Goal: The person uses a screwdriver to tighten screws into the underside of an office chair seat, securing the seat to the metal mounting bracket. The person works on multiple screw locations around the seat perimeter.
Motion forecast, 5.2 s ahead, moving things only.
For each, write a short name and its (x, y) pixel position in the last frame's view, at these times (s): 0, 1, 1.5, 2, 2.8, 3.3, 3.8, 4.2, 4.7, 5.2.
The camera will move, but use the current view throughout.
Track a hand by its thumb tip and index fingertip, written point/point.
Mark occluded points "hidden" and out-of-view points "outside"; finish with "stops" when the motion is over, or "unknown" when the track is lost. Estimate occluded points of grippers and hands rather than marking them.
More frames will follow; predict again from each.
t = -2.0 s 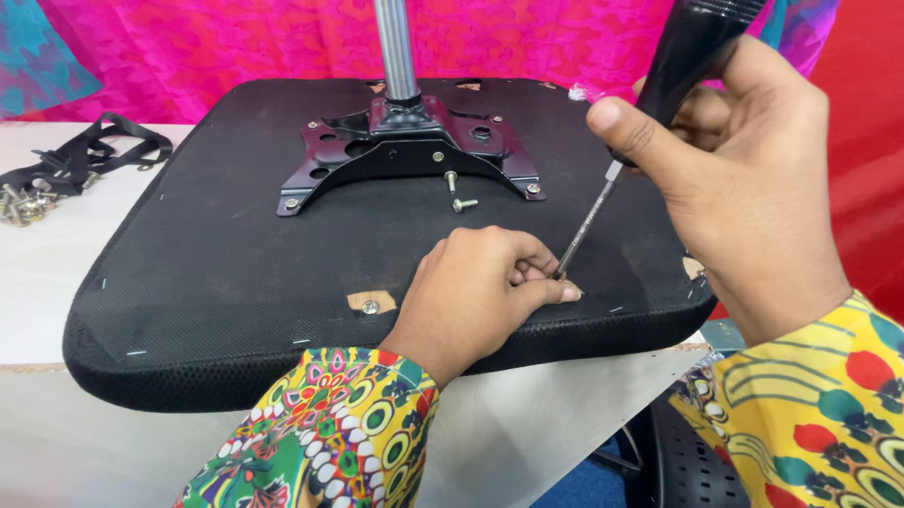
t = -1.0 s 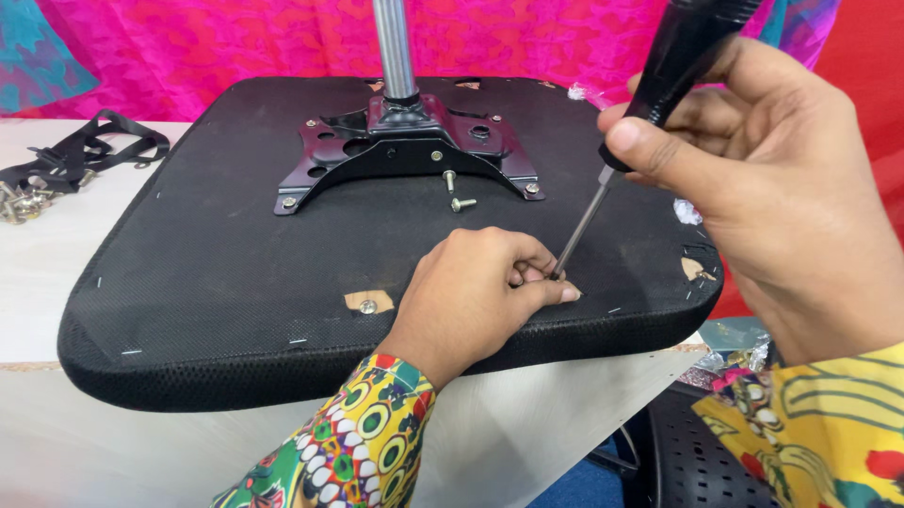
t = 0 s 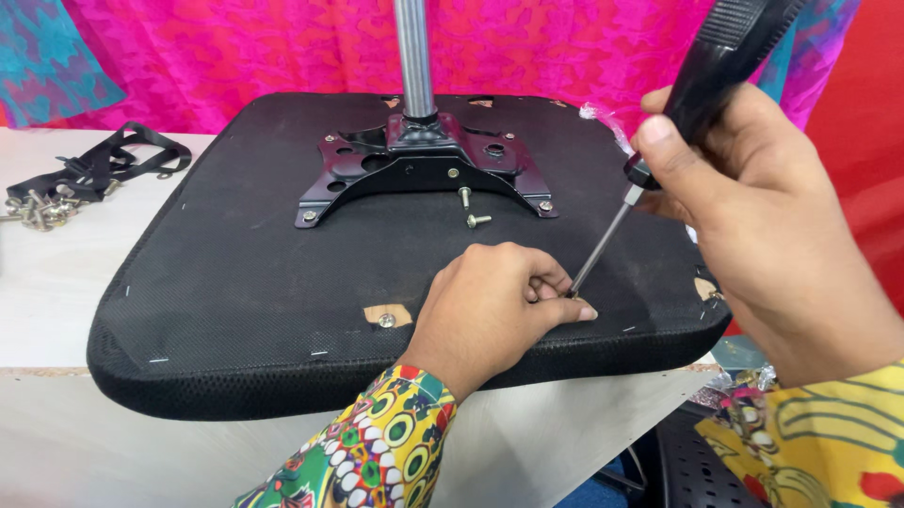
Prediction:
black-handled screwdriver: (672, 130) (652, 133) (658, 136) (657, 130) (660, 134) (645, 128) (678, 137) (655, 135) (613, 142) (650, 135)
right hand: (657, 138)/(653, 116) (617, 169)/(647, 108) (637, 144)/(666, 87) (660, 147)/(647, 91) (635, 136)/(674, 92) (612, 161)/(636, 103) (647, 136)/(637, 91) (626, 126)/(602, 128) (566, 185)/(579, 126) (638, 140)/(624, 104)

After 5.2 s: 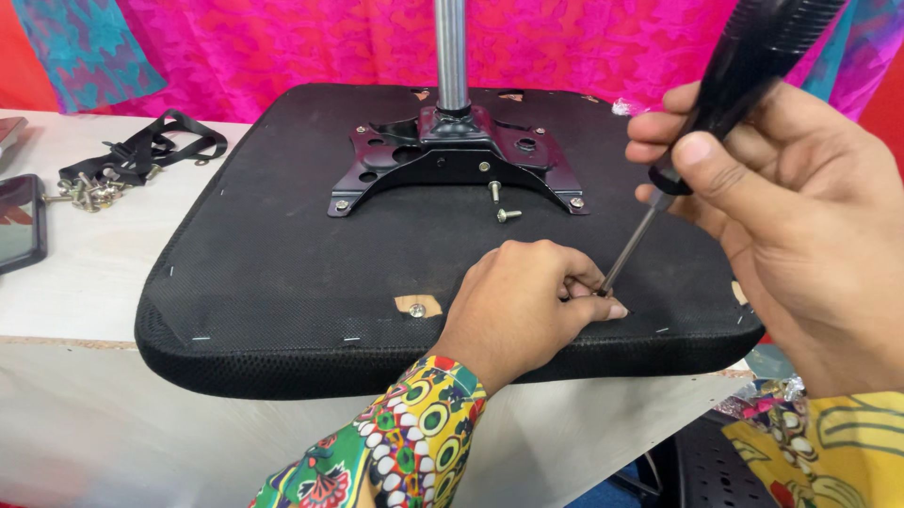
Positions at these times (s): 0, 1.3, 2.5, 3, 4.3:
black-handled screwdriver: (699, 133) (706, 137) (736, 153) (747, 157) (753, 155)
right hand: (686, 138)/(672, 100) (664, 169)/(689, 111) (705, 162)/(762, 79) (708, 177)/(742, 104) (694, 154)/(733, 105)

